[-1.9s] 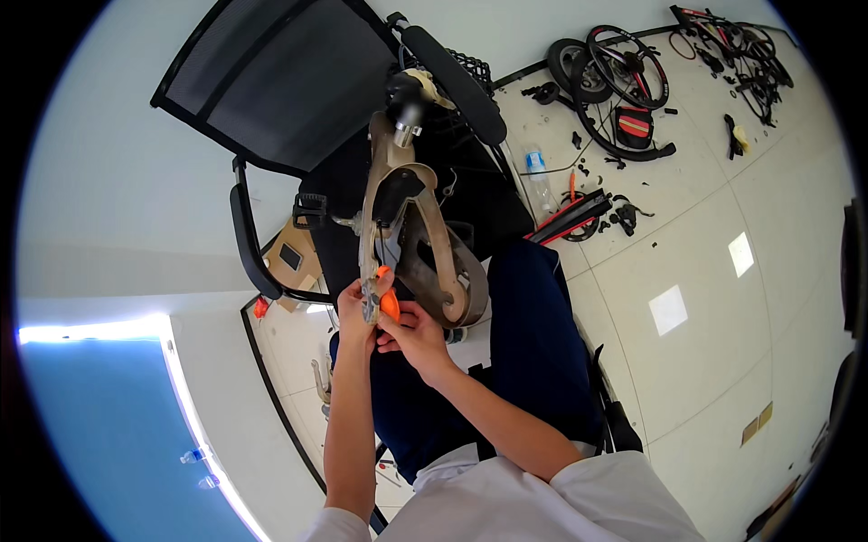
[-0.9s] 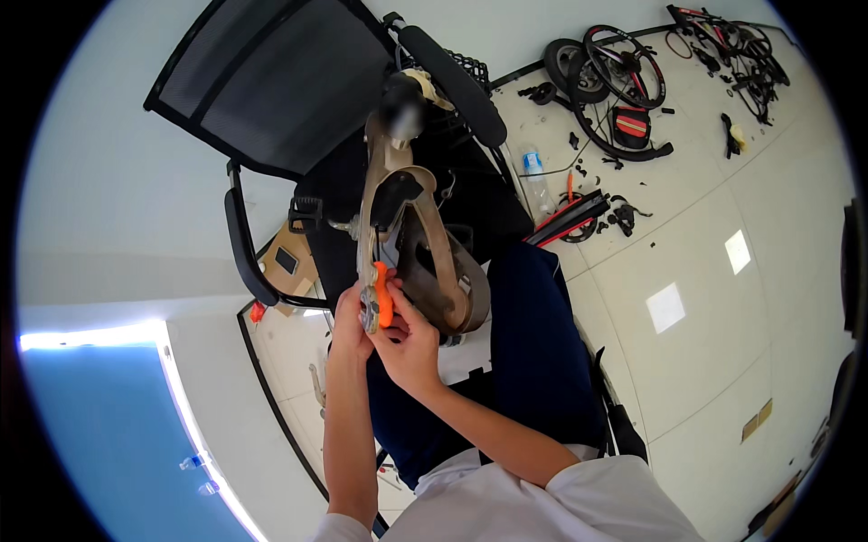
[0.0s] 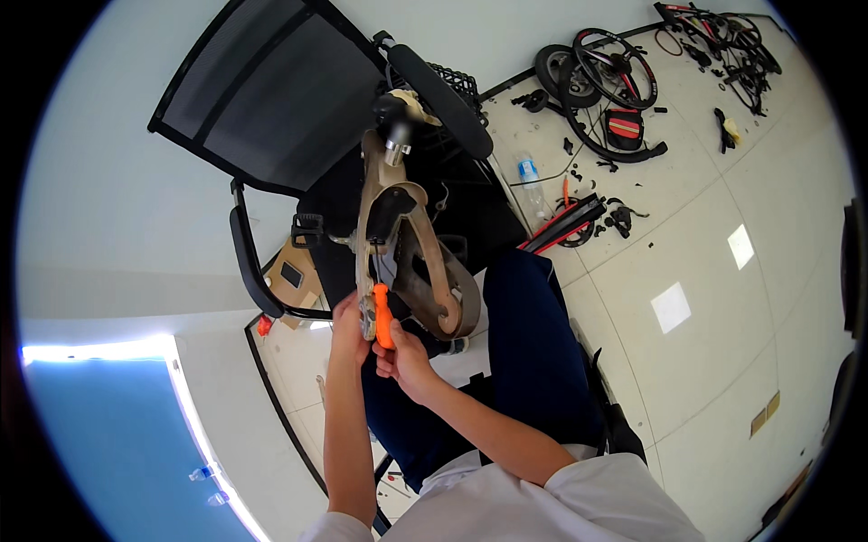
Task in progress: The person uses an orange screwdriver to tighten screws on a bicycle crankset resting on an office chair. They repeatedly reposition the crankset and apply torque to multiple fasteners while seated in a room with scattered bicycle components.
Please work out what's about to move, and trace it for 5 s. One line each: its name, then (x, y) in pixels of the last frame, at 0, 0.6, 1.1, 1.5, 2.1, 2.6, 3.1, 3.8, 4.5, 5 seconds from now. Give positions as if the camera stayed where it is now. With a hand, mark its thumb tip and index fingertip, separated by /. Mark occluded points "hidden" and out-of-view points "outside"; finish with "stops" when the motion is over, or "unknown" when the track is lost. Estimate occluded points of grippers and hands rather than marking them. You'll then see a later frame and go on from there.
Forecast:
right hand: (395, 319)/(379, 338) (381, 323)/(376, 331) (405, 311)/(377, 331) (405, 308)/(384, 323) (373, 322)/(367, 324) (391, 296)/(382, 312) (383, 309)/(373, 314) (373, 317)/(389, 285) (376, 324)/(385, 288) (375, 303)/(379, 306)

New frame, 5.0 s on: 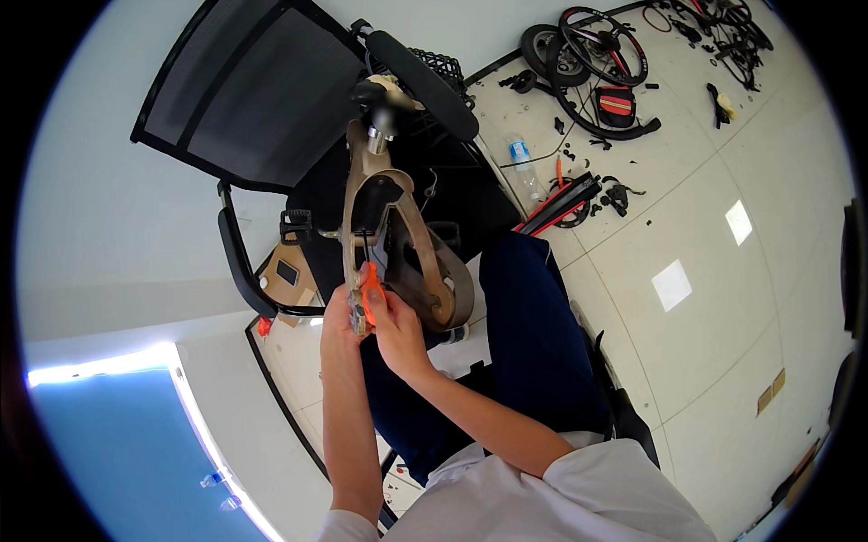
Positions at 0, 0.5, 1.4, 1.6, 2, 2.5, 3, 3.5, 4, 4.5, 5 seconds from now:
orange-handled screwdriver: (372, 283) (382, 295) (371, 299) (378, 282) (387, 294) (379, 293) (365, 313) (360, 301) (356, 306) (356, 323) (430, 351)
left hand: (361, 262)/(371, 273) (379, 268)/(374, 272) (357, 290)/(373, 282) (360, 278)/(383, 270) (378, 272)/(391, 276) (384, 293)/(378, 290) (356, 289)/(374, 277) (347, 283)/(363, 281) (370, 303)/(345, 294) (363, 329)/(351, 329) (440, 380)/(423, 374)
right hand: (368, 296)/(372, 298) (373, 319)/(394, 292) (427, 375)/(427, 344) (460, 405)/(461, 382) (473, 389)/(473, 363) (479, 388)/(481, 365) (477, 393)/(475, 368) (478, 391)/(478, 366) (479, 388)/(480, 365) (475, 387)/(475, 361) (432, 369)/(430, 361)

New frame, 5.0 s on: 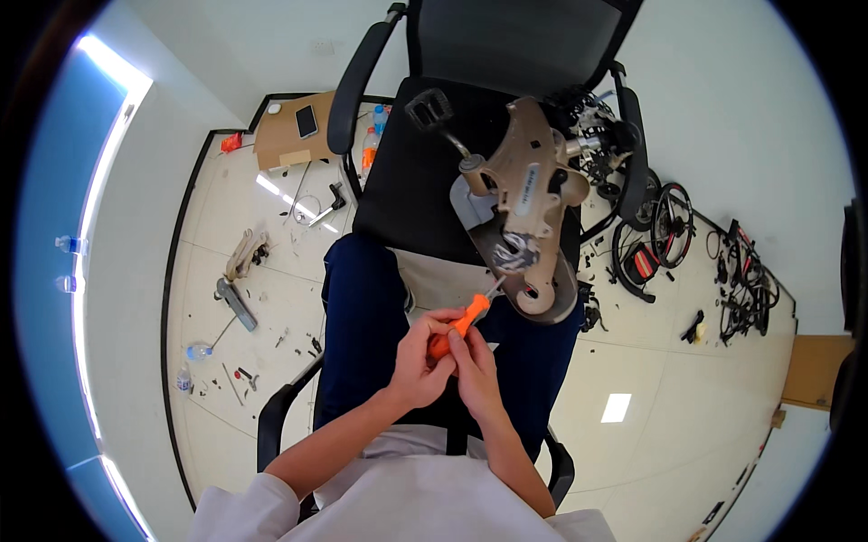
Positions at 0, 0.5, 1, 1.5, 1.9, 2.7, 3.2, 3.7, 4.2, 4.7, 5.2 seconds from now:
orange-handled screwdriver: (465, 318) (490, 281) (492, 269) (499, 265) (499, 264) (492, 258) (507, 252) (507, 255) (504, 254) (500, 260) (511, 255)
left hand: (452, 348)/(450, 333) (482, 217)/(490, 223) (501, 200)/(508, 203) (504, 201)/(511, 204) (504, 199)/(511, 203) (504, 197)/(512, 205) (505, 196)/(518, 206) (509, 196)/(519, 207) (512, 201)/(510, 210) (512, 200)/(519, 209) (510, 195)/(518, 204)
right hand: (455, 334)/(446, 324) (486, 292)/(486, 285) (482, 278)/(488, 269) (488, 272)/(496, 261) (489, 270)/(497, 260) (488, 262)/(469, 263) (516, 262)/(502, 261) (489, 279)/(507, 258) (497, 295)/(474, 263) (483, 289)/(506, 254) (519, 261)/(494, 278)

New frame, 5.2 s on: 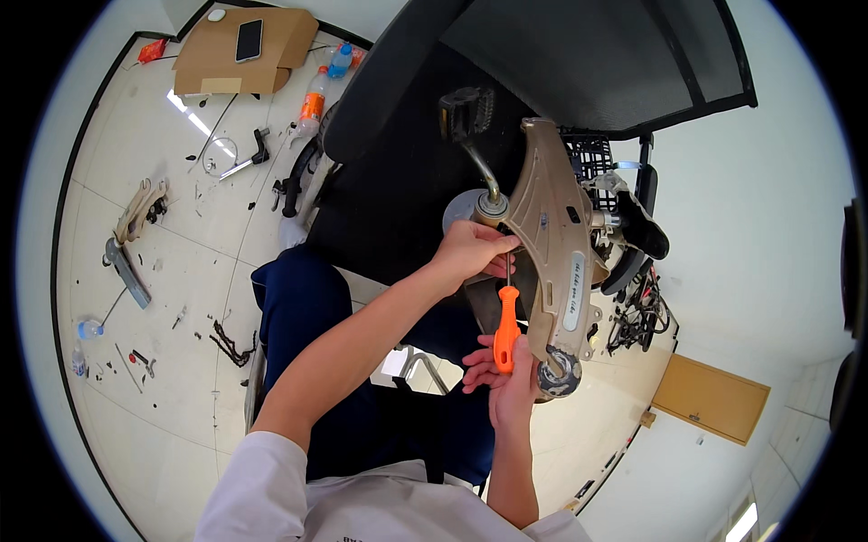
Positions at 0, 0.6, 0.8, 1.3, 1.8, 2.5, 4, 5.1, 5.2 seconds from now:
orange-handled screwdriver: (507, 314) (496, 317) (506, 316) (511, 316) (495, 302) (578, 336) (570, 324) (571, 297) (572, 295)
left hand: (516, 241)/(517, 248) (518, 243)/(509, 244) (519, 246)/(513, 249) (518, 248)/(514, 256) (483, 269)/(488, 274) (394, 316)/(396, 315) (398, 331)/(397, 326) stops
right hand: (527, 335)/(486, 337) (506, 350)/(492, 333) (519, 344)/(493, 329) (506, 351)/(510, 330) (482, 325)/(494, 305) (566, 353)/(583, 333) (559, 340)/(577, 319) (551, 332)/(567, 316) (552, 331)/(565, 318)

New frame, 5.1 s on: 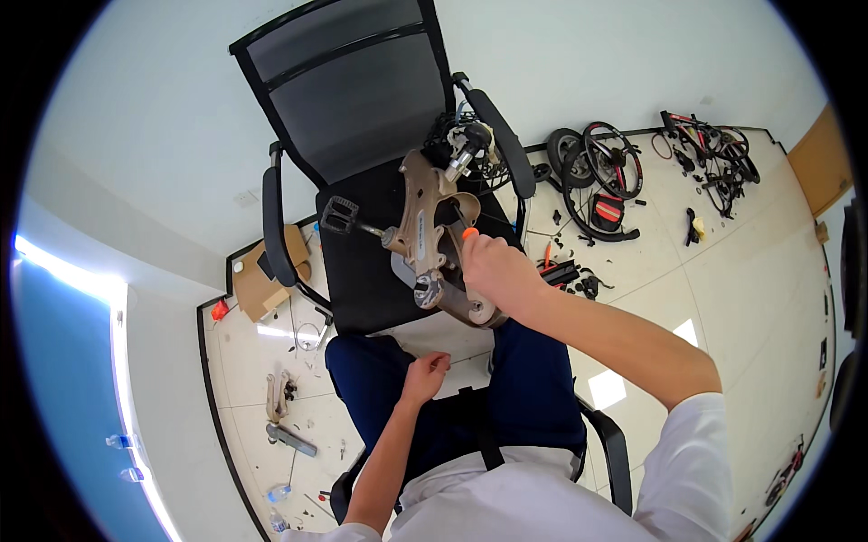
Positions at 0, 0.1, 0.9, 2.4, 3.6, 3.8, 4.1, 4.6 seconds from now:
orange-handled screwdriver: (471, 236) (470, 234) (490, 242) (473, 230) (478, 245) (476, 252) (476, 252) (487, 253)
left hand: (446, 360)/(447, 357) (446, 359)/(447, 357) (449, 359)/(449, 357) (448, 359)/(455, 357) (467, 264)/(488, 250) (470, 271)/(494, 265) (471, 269)/(491, 261) (493, 269)/(505, 267)
right hand: (489, 269)/(486, 249) (489, 268)/(487, 252) (488, 236)/(480, 233) (485, 254)/(479, 244) (481, 232)/(469, 247) (474, 238)/(470, 253) stops

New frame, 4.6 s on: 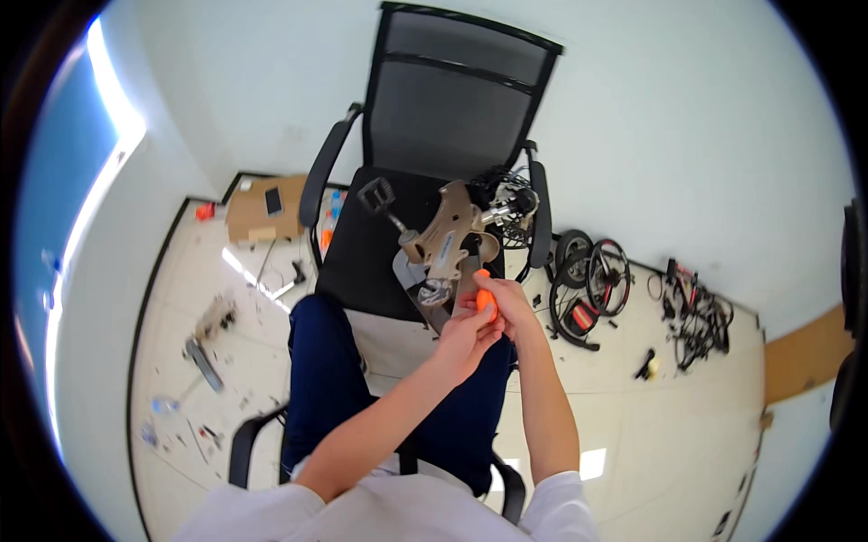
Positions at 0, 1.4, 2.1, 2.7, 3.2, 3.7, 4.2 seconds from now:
left hand: (484, 305)/(493, 309) (489, 302)/(480, 304) (453, 284)/(479, 290) (465, 279)/(473, 288) (465, 278)/(475, 288) (475, 283)/(462, 285) (458, 280)/(468, 282)
right hand: (480, 273)/(472, 288) (474, 326)/(492, 304) (464, 314)/(488, 301) (459, 326)/(486, 295) (469, 317)/(488, 312) (459, 324)/(483, 305) (456, 320)/(481, 311)

